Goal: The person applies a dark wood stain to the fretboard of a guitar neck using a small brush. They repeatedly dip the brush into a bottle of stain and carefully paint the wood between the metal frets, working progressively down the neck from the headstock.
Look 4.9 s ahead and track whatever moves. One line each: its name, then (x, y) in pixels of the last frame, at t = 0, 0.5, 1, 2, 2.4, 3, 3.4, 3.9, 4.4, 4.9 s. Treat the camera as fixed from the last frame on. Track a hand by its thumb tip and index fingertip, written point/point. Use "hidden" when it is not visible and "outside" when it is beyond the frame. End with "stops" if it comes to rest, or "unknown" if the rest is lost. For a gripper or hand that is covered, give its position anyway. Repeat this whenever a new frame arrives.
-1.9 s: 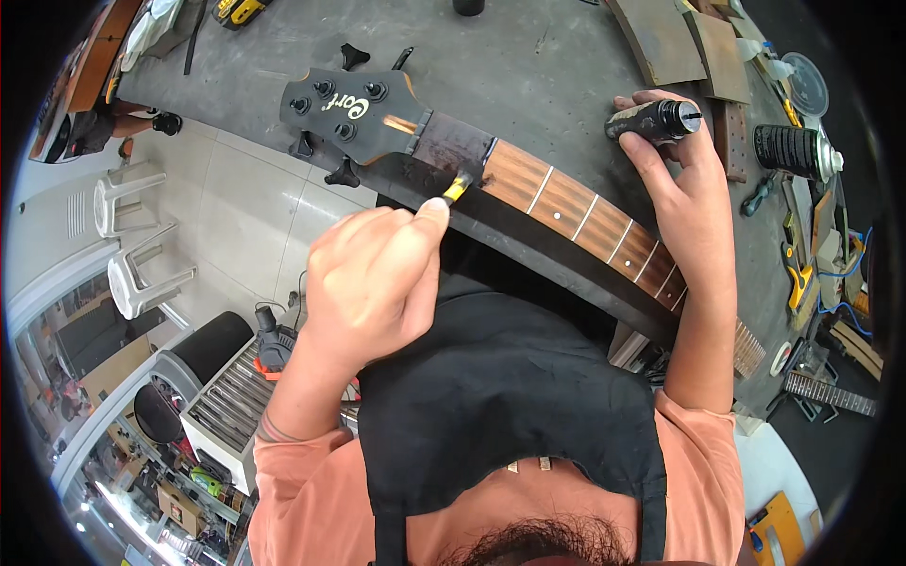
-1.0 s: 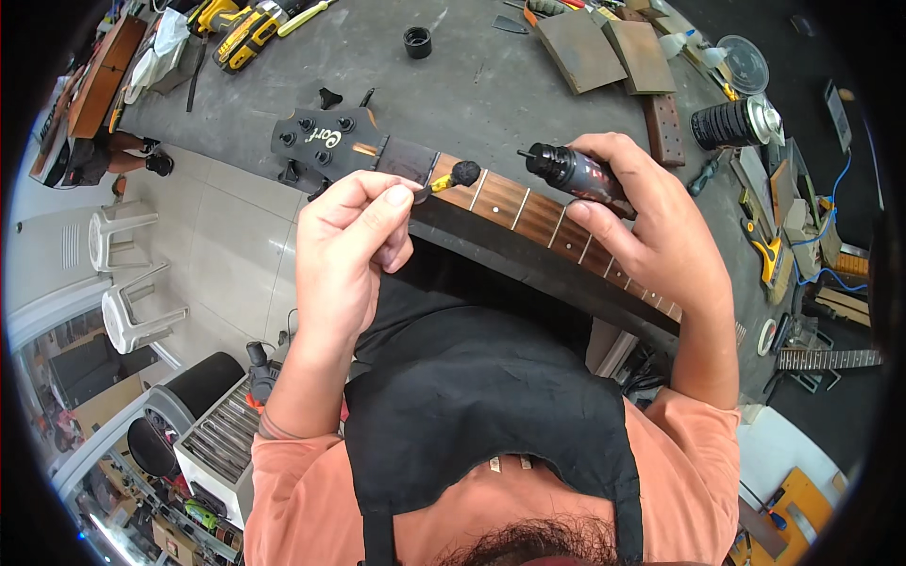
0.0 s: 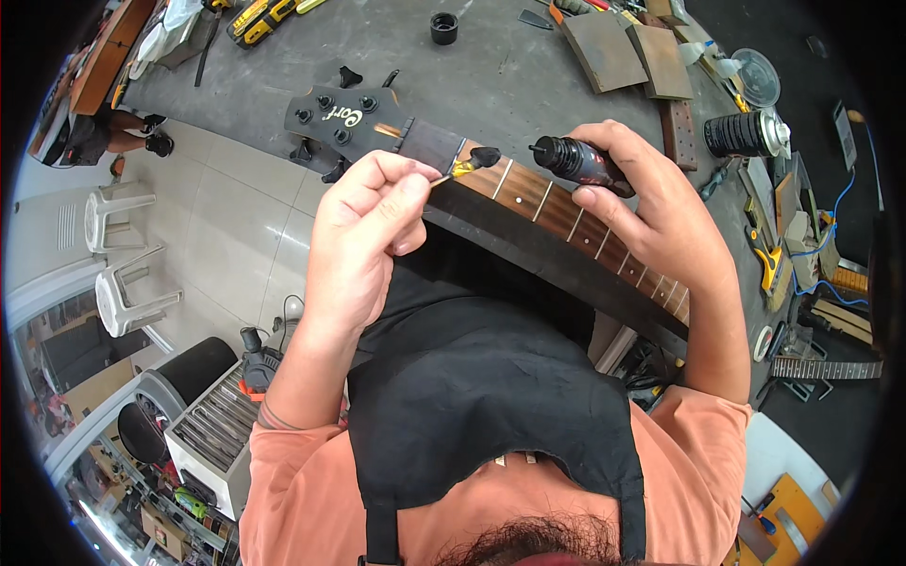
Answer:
dark stain bottle with nozzle: (580, 163) (578, 166) (571, 165) (560, 150) stops
left hand: (418, 175)/(431, 176) (424, 180)/(432, 183) (435, 196)/(438, 189) stops
right hand: (576, 195)/(574, 141) (584, 196)/(578, 145) (591, 191)/(573, 139) (613, 175)/(568, 114) (613, 175)/(568, 115) (610, 168)/(568, 116) (611, 172)/(571, 117) (613, 172)/(576, 119) stops

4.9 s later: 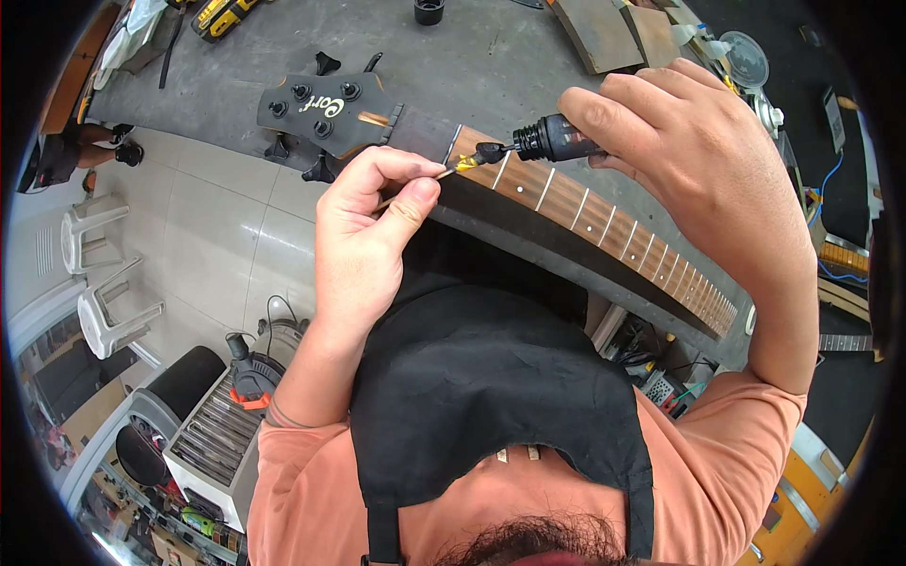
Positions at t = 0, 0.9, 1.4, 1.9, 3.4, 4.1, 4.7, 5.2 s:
small brush with yellow band and black tip: (449, 173) (450, 171) (447, 171) (425, 177) (472, 187) (428, 146) (436, 182) (420, 193)
dark stain bottle with nozzle: (568, 137) (569, 138) (569, 139) (554, 37) (522, 49) stops
left hand: (434, 183)/(436, 170) (436, 183)/(436, 170) (434, 182)/(434, 169) (412, 198)/(406, 181) (446, 190)/(472, 176) (418, 149)/(437, 137) (418, 183)/(444, 166) (403, 206)/(416, 190)
right hand: (622, 153)/(585, 104) (622, 150)/(587, 104) (611, 165)/(581, 106) (543, 47)/(544, 21) (537, 246)/(568, 186) (536, 247)/(566, 178) stops

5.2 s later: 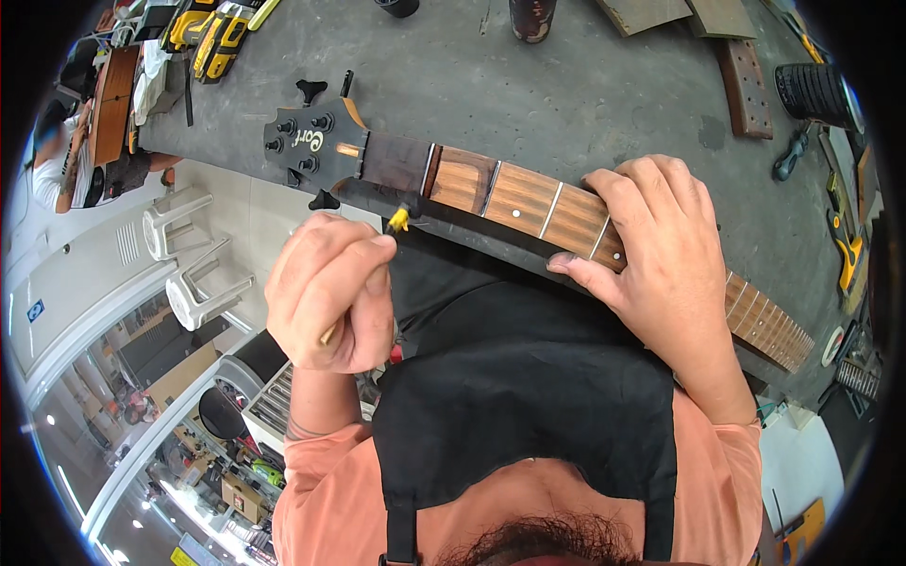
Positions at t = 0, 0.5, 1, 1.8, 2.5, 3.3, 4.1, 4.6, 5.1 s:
small brush with yellow band and black tip: (389, 235) (467, 214) (467, 196) (469, 209) (418, 204) (450, 233) (469, 243) (470, 237) (476, 227)
left hand: (374, 250)/(380, 235) (438, 222)/(467, 210) (452, 212)/(464, 194) (454, 234)/(466, 214) (416, 230)/(416, 212) (437, 248)/(443, 242) (461, 264)/(465, 254) (449, 249)/(459, 241) (463, 251)/(475, 239)

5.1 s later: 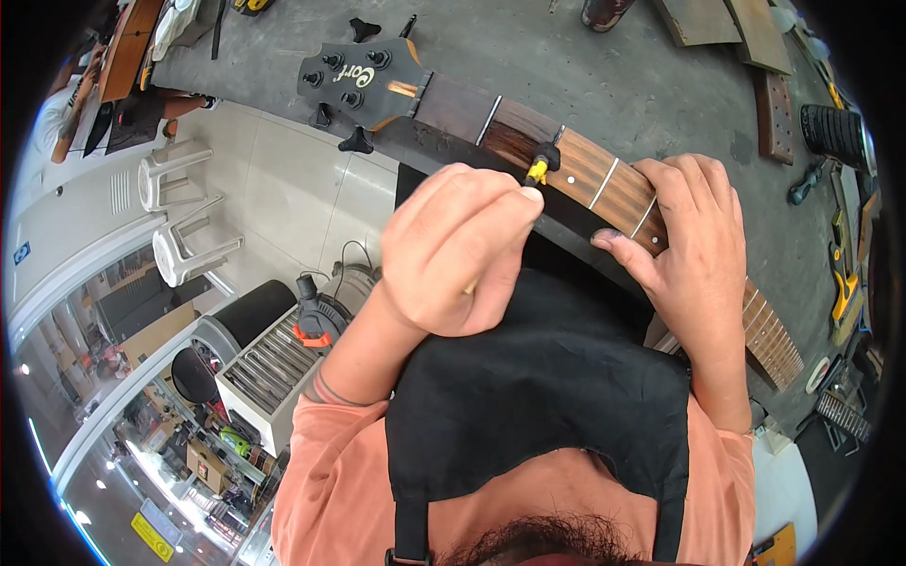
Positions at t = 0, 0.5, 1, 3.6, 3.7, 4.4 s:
small brush with yellow band and black tip: (528, 187) (463, 193) (521, 184) (504, 151) (503, 151) (471, 200)
Cort guitar neck: (579, 167) (572, 169) (572, 172) (539, 155) stops
left hand: (507, 211)/(529, 197) (467, 191)/(471, 174) (515, 200)/(522, 192) (510, 161)/(523, 141) (507, 166)/(520, 146) (477, 218)/(478, 200)
right hand: (606, 240)/(644, 171) (606, 246)/(644, 172) (605, 245)/(643, 176) (583, 227)/(609, 152) stops

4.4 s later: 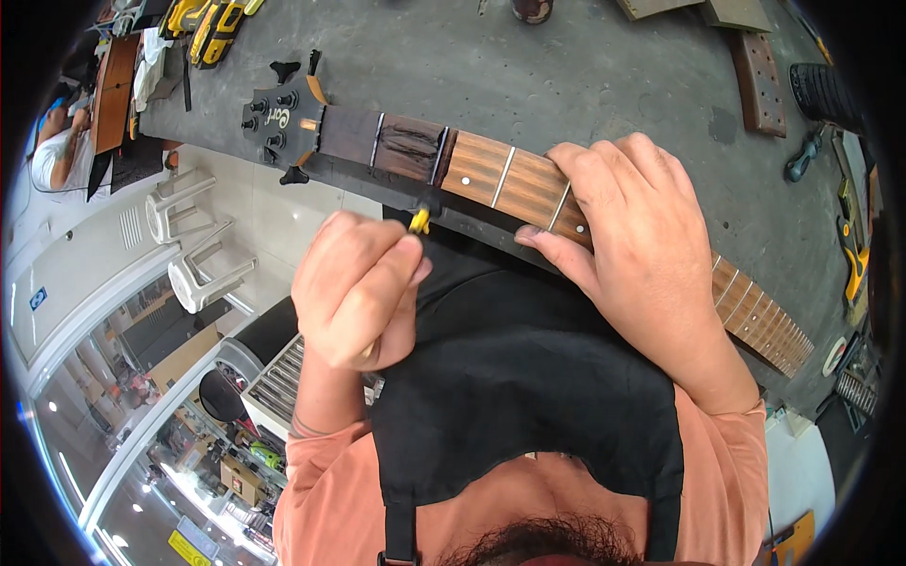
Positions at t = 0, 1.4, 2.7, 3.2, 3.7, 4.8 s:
small brush with yellow band and black tip: (413, 236) (389, 230) (456, 187) (449, 245) (422, 230) (480, 217)
left hand: (426, 249)/(413, 240) (395, 238)/(383, 228) (458, 188)/(457, 184) (455, 250)/(449, 235) (440, 220)/(422, 223) (465, 188)/(450, 214)

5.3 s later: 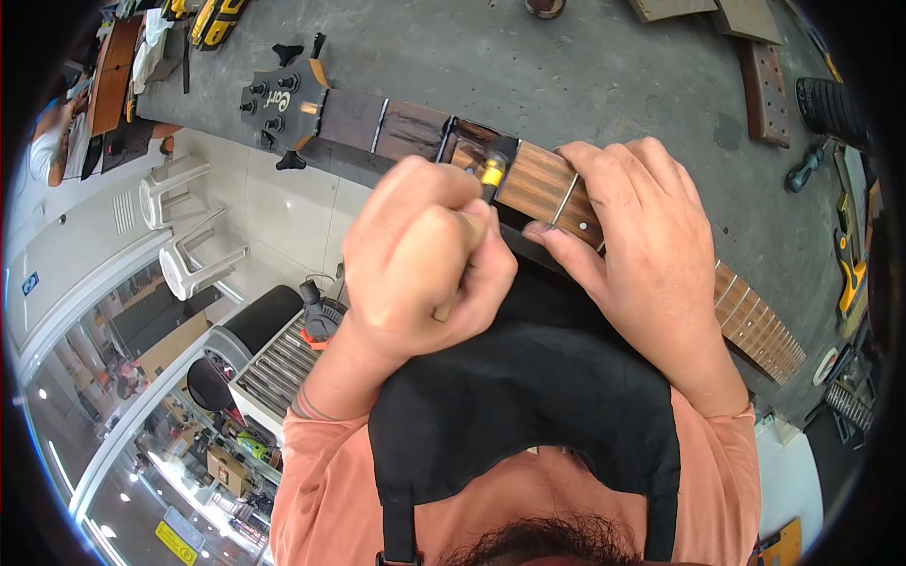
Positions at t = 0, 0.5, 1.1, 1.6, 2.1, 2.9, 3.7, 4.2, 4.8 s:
small brush with yellow band and black tip: (483, 205) (482, 215) (424, 218) (430, 233) (442, 237) (457, 245) (338, 215) (360, 222) (304, 209)
left hand: (469, 197)/(457, 224) (459, 210)/(448, 234) (445, 225)/(430, 250) (449, 236)/(432, 263) (455, 242)/(436, 268) (461, 237)/(437, 255) (356, 199)/(326, 216) (378, 208)/(350, 227) (301, 199)/(286, 217)

